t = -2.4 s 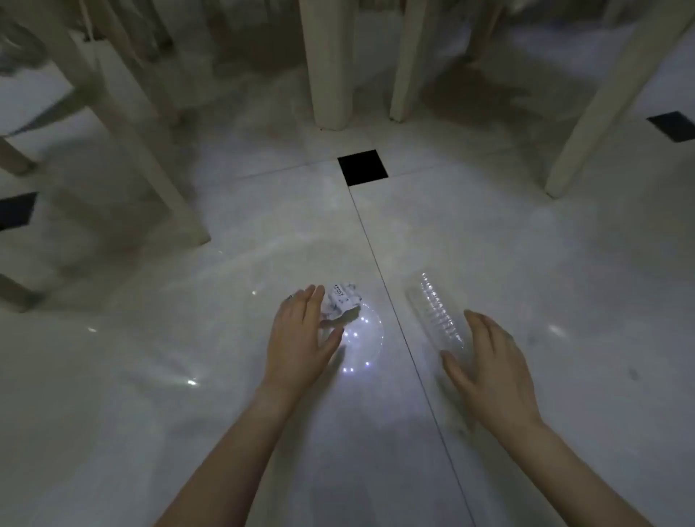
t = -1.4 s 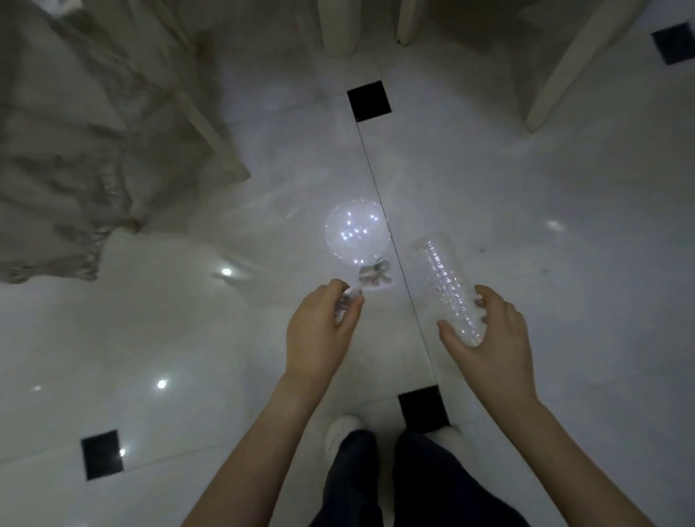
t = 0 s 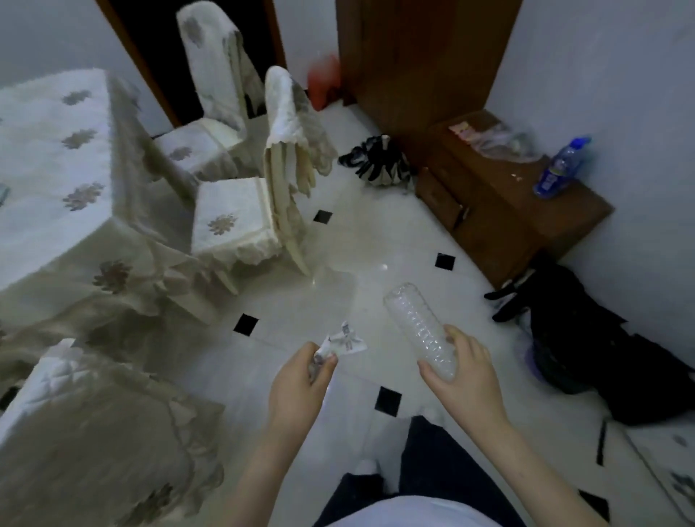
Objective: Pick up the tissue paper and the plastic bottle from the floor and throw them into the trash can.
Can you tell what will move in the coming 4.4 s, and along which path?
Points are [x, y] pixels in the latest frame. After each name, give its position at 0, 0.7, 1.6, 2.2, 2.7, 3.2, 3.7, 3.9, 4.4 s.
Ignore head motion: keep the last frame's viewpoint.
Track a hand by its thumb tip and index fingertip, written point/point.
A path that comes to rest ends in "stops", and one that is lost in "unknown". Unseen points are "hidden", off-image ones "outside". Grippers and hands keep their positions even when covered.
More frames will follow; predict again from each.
crumpled patterned tissue: [341, 344] [607, 419] [654, 310] [575, 324] [558, 348] [550, 357] stops
clear ribbed plastic bottle: [421, 329] outside outside [651, 332] [615, 348] [594, 340] [599, 337] [599, 337] hidden
left hand: [333, 355]/[316, 374] [631, 442]/[613, 450] [683, 302]/[668, 303] [593, 313]/[587, 314] [571, 347]/[568, 338] [550, 335]/[550, 322] [562, 329]/[558, 317] [611, 300]/[602, 293] outside
right hand: [422, 364]/[442, 327] outside outside [635, 344]/[651, 347] [603, 360]/[620, 362] [583, 353]/[599, 354] [596, 342]/[608, 343] [652, 320]/[661, 321] outside

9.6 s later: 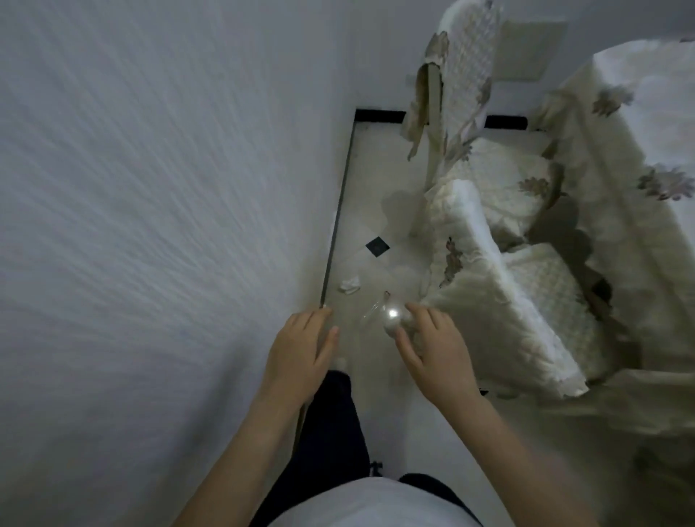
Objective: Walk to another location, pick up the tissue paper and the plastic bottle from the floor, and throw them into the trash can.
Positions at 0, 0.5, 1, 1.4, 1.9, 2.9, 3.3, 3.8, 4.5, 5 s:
plain white tissue: [350, 285] [350, 285] [350, 285] [350, 285] [357, 291] [327, 247] [328, 176] [502, 157] outside hidden
clear plastic bottle with red neck ring: [375, 310] [375, 310] [375, 310] [375, 310] [375, 301] [354, 262] [391, 197] [548, 218] outside hidden
left hand: [336, 327]/[333, 311] [340, 237]/[337, 230] [348, 283]/[344, 274] [347, 288]/[342, 278] [351, 292]/[352, 290] [316, 261]/[317, 260] [311, 194]/[312, 195] [471, 173]/[471, 170] outside outside
right hand: [397, 328]/[405, 307] [371, 250]/[383, 240] [368, 294]/[378, 289] [362, 303]/[377, 295] [370, 310]/[384, 305] [342, 281]/[366, 271] [371, 229]/[405, 213] [498, 242]/[564, 240] outside unknown

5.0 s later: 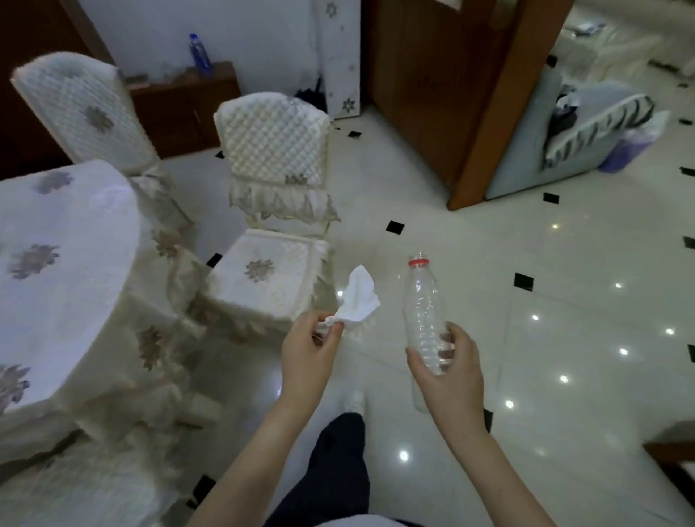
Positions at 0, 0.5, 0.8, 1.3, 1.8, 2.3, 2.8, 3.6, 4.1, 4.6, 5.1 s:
plain white tissue: [356, 298] [400, 160] [416, 138] [397, 80] [355, 43] [335, 32] [305, 29] [271, 37] [276, 90] [289, 121] [286, 123]
clear plastic bottle with red neck ring: [425, 317] [452, 161] [462, 125] [437, 59] [388, 21] [361, 4] outside [286, 2] [284, 54] [292, 92] [289, 99]
left hand: [337, 323]/[338, 324] [389, 153]/[390, 153] [411, 128]/[411, 128] [398, 67]/[399, 67] [355, 30]/[356, 28] [335, 16]/[337, 15] [304, 11]/[305, 11] [267, 18]/[268, 17] [271, 71]/[271, 72] [284, 104]/[281, 105] [278, 108]/[272, 107]
right hand: [411, 349]/[444, 321] [441, 176]/[466, 165] [454, 137]/[473, 128] [435, 70]/[443, 62] [386, 31]/[393, 26] [362, 11]/[366, 7] [326, 3]/[329, 1] [287, 6]/[290, 5] [284, 55]/[288, 56] [292, 94]/[295, 93] [289, 100]/[292, 100]

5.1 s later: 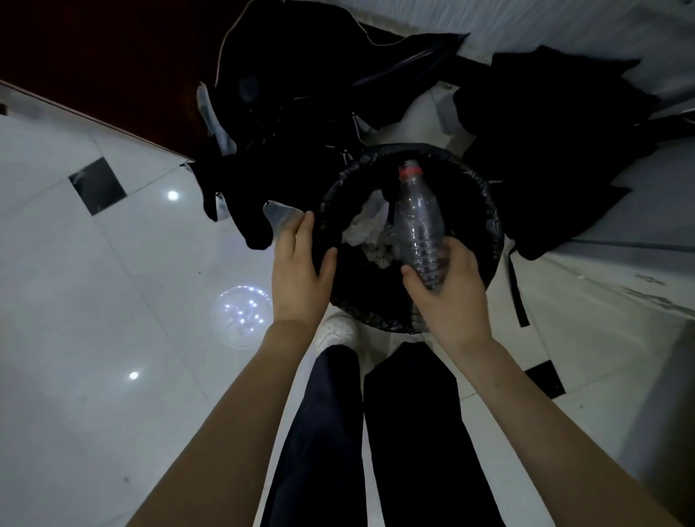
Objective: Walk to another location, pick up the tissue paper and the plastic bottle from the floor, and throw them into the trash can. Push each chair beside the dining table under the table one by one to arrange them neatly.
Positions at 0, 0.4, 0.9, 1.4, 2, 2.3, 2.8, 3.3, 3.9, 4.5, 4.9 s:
clear plastic bottle with red neck ring: [420, 228] [402, 231] [428, 252] [428, 252] hidden hidden hidden hidden hidden hidden hidden
right hand: [404, 268]/[434, 240] [400, 254]/[441, 221] unknown

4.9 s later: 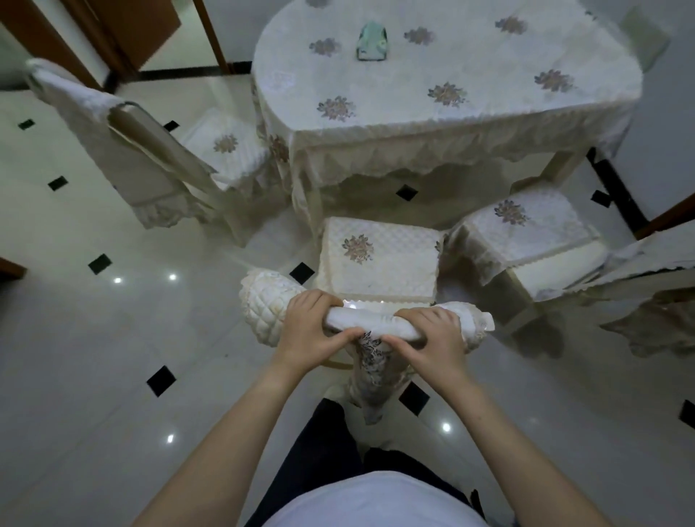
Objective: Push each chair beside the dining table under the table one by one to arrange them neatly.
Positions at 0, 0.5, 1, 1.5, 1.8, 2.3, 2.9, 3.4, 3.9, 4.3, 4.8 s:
dining chair with white quilted cover: [372, 304] [377, 292] [381, 273] [385, 261] [384, 259] [384, 253] [388, 234] [387, 226] [387, 224] [383, 222] [379, 214]
left hand: [363, 326]/[339, 310] [370, 302]/[347, 291] [388, 268]/[363, 262] [408, 248]/[383, 244] [384, 251]/[365, 240] [388, 236]/[370, 230] [391, 189]/[374, 187] [388, 172]/[372, 172] [391, 170]/[362, 167] [390, 169]/[362, 171] [384, 155]/[359, 159]
right hand: [384, 335]/[394, 318] [391, 310]/[399, 293] [410, 272]/[414, 258] [428, 248]/[431, 238] [416, 252]/[424, 237] [415, 234]/[423, 224] [416, 186]/[422, 180] [413, 168]/[418, 162] [424, 167]/[430, 166] [424, 164]/[426, 165] [417, 151]/[421, 151]

